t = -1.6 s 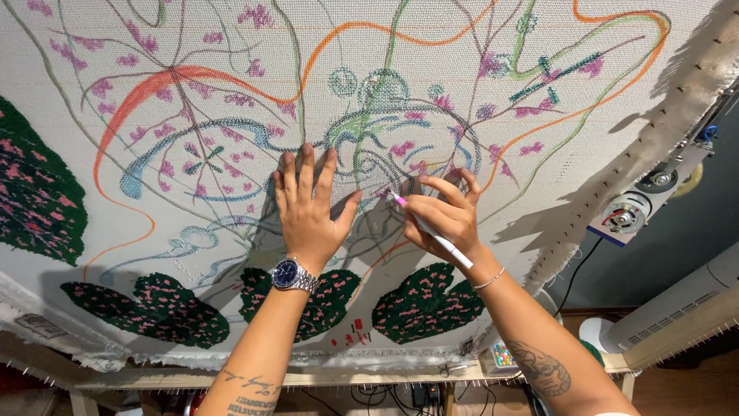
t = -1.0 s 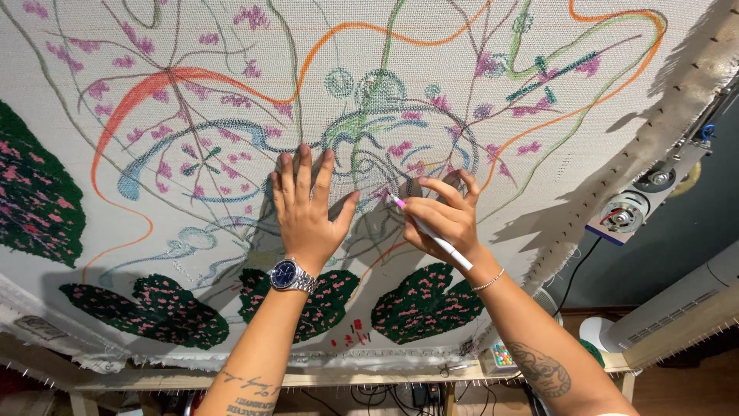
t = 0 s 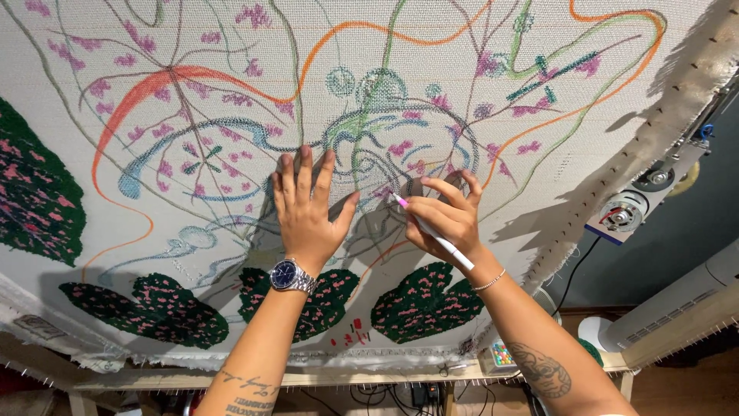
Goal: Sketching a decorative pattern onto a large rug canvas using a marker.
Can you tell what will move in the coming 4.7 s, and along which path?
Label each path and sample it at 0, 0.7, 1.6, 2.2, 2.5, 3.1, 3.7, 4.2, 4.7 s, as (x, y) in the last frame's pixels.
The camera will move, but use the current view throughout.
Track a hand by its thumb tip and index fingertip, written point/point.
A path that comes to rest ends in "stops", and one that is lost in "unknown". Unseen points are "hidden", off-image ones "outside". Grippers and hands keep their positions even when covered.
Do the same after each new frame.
white marker with pink band: (436, 235) (436, 234) (434, 234) (436, 235) (438, 234) (437, 236) (437, 236) (441, 247) (515, 253)
left hand: (356, 195)/(331, 154) (356, 196)/(331, 155) (356, 196)/(331, 155) (354, 195)/(329, 155) (355, 197)/(329, 156) (355, 198)/(328, 156) (356, 198)/(326, 156) (361, 205)/(328, 158) (382, 238)/(333, 186)
right hand: (409, 215)/(408, 208) (410, 215)/(409, 209) (407, 216)/(406, 210) (408, 217)/(407, 210) (409, 216)/(409, 208) (409, 217)/(409, 210) (409, 216)/(408, 211) (415, 227)/(412, 221) (490, 229)/(490, 220)

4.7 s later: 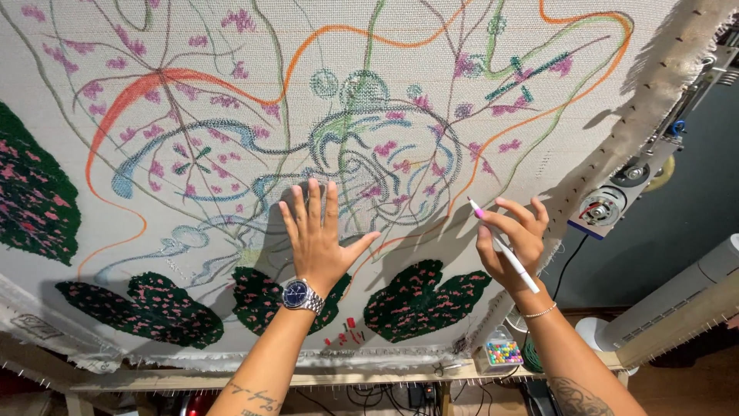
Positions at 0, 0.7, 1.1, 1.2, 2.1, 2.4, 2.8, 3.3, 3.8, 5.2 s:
white marker with pink band: (506, 250) (434, 260) stops
left hand: (377, 236)/(328, 184) (376, 242)/(341, 196) (373, 245)/(340, 198) (373, 245)/(340, 198) (372, 248)/(340, 200) stops
right hand: (482, 226)/(482, 217) (416, 243)/(409, 233) (414, 239)/(410, 232) (413, 240)/(410, 232) (413, 242)/(410, 233) (412, 241)/(410, 233) (411, 240)/(411, 233) (411, 240)/(409, 232) (412, 241)/(411, 232) (416, 242)/(415, 232)

